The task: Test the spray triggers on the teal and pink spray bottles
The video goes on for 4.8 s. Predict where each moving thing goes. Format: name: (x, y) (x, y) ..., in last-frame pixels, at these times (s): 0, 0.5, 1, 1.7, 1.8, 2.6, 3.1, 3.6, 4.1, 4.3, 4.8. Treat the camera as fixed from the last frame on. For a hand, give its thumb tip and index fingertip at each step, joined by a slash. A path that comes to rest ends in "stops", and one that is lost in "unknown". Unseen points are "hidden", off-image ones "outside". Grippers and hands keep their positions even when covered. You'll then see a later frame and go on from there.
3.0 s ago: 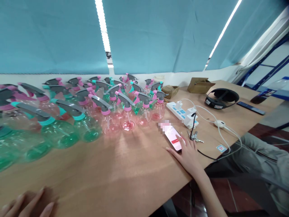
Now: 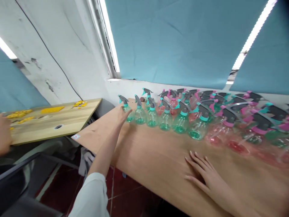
teal spray bottle with grey head: hidden (158, 142) (237, 159) (215, 153) (214, 151) (204, 145) (206, 145) (209, 147) (216, 151) (216, 151) (219, 152)
right hand: (188, 178)/(185, 159) (195, 170)/(191, 149) (229, 139)/(227, 131) (213, 160)/(212, 145) (209, 159)/(212, 144) (209, 160)/(205, 147) (208, 159)/(204, 146) (209, 158)/(204, 146) (210, 155)/(204, 147) (211, 155)/(204, 147) (211, 155)/(206, 151)

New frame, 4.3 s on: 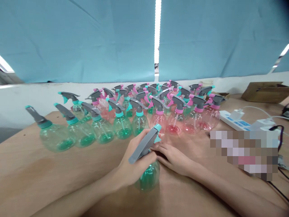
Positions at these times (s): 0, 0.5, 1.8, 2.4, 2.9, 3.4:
left hand: (154, 155)/(159, 144) (153, 161)/(157, 153) (154, 161)/(165, 145) (154, 161)/(164, 146) (151, 158)/(155, 152) (151, 156)/(157, 147)

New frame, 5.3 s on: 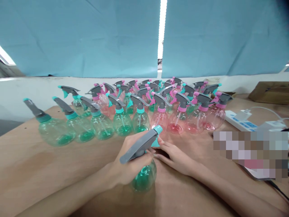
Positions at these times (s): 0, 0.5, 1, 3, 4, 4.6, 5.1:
teal spray bottle with grey head: (144, 164) (143, 164) (144, 163) hidden outside (28, 138) (27, 139)
teal spray bottle with grey head: (53, 127) (53, 127) (53, 127) (53, 127) (53, 127) (53, 134) (50, 136)
left hand: (151, 156)/(163, 150) (150, 155)/(156, 150) (151, 152)/(158, 143) unknown
right hand: (156, 157)/(152, 150) (156, 157)/(152, 150) (156, 157)/(151, 149) (156, 157)/(151, 149) (11, 153)/(35, 129) (36, 134)/(48, 123) (28, 139)/(43, 130)

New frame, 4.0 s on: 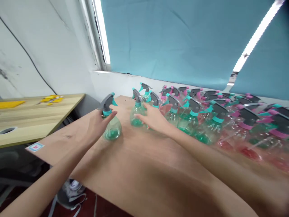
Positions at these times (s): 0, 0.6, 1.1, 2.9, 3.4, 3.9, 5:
teal spray bottle with grey head: (111, 121) (123, 109) (123, 110) (152, 104) stops
teal spray bottle with grey head: (138, 112) (138, 112) (137, 112) (230, 152) (234, 155) (242, 159) (241, 159)
left hand: (117, 112)/(113, 112) (125, 100)/(123, 101) (127, 101)/(123, 100) (243, 138)/(249, 139) (252, 144)/(255, 146) (257, 147)/(257, 146) (270, 150)/(272, 148)
right hand: (135, 115)/(140, 104) (134, 108)/(137, 103) (131, 109)/(135, 107) (229, 160)/(218, 151) (229, 161)/(217, 151) (229, 160)/(217, 152) (229, 160)/(218, 154)

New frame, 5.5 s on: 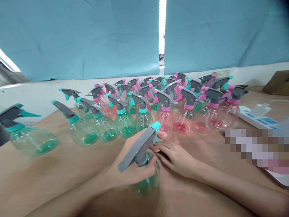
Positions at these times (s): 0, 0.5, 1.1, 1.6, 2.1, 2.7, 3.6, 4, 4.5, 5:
teal spray bottle with grey head: (144, 166) (147, 172) (148, 169) (148, 169) (148, 168) (148, 171) (149, 169) (150, 167) (148, 170) (148, 171)
left hand: (155, 159)/(165, 142) (153, 165)/(163, 154) (157, 161)/(159, 154) (158, 159)/(166, 142) (158, 158)/(165, 139) (155, 163)/(164, 150) (160, 159)/(164, 153) (161, 157)/(163, 145) (156, 160)/(157, 156) (158, 162)/(164, 153)

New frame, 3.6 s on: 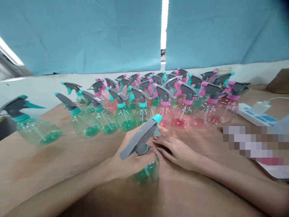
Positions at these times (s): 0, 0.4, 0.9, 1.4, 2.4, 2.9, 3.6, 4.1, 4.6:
left hand: (155, 148)/(159, 143) (156, 146)/(158, 136) (151, 149)/(152, 145) (153, 151)/(159, 142) (151, 147)/(152, 145) (154, 146)/(154, 142) (153, 149)/(155, 142) (154, 149)/(156, 144) unknown

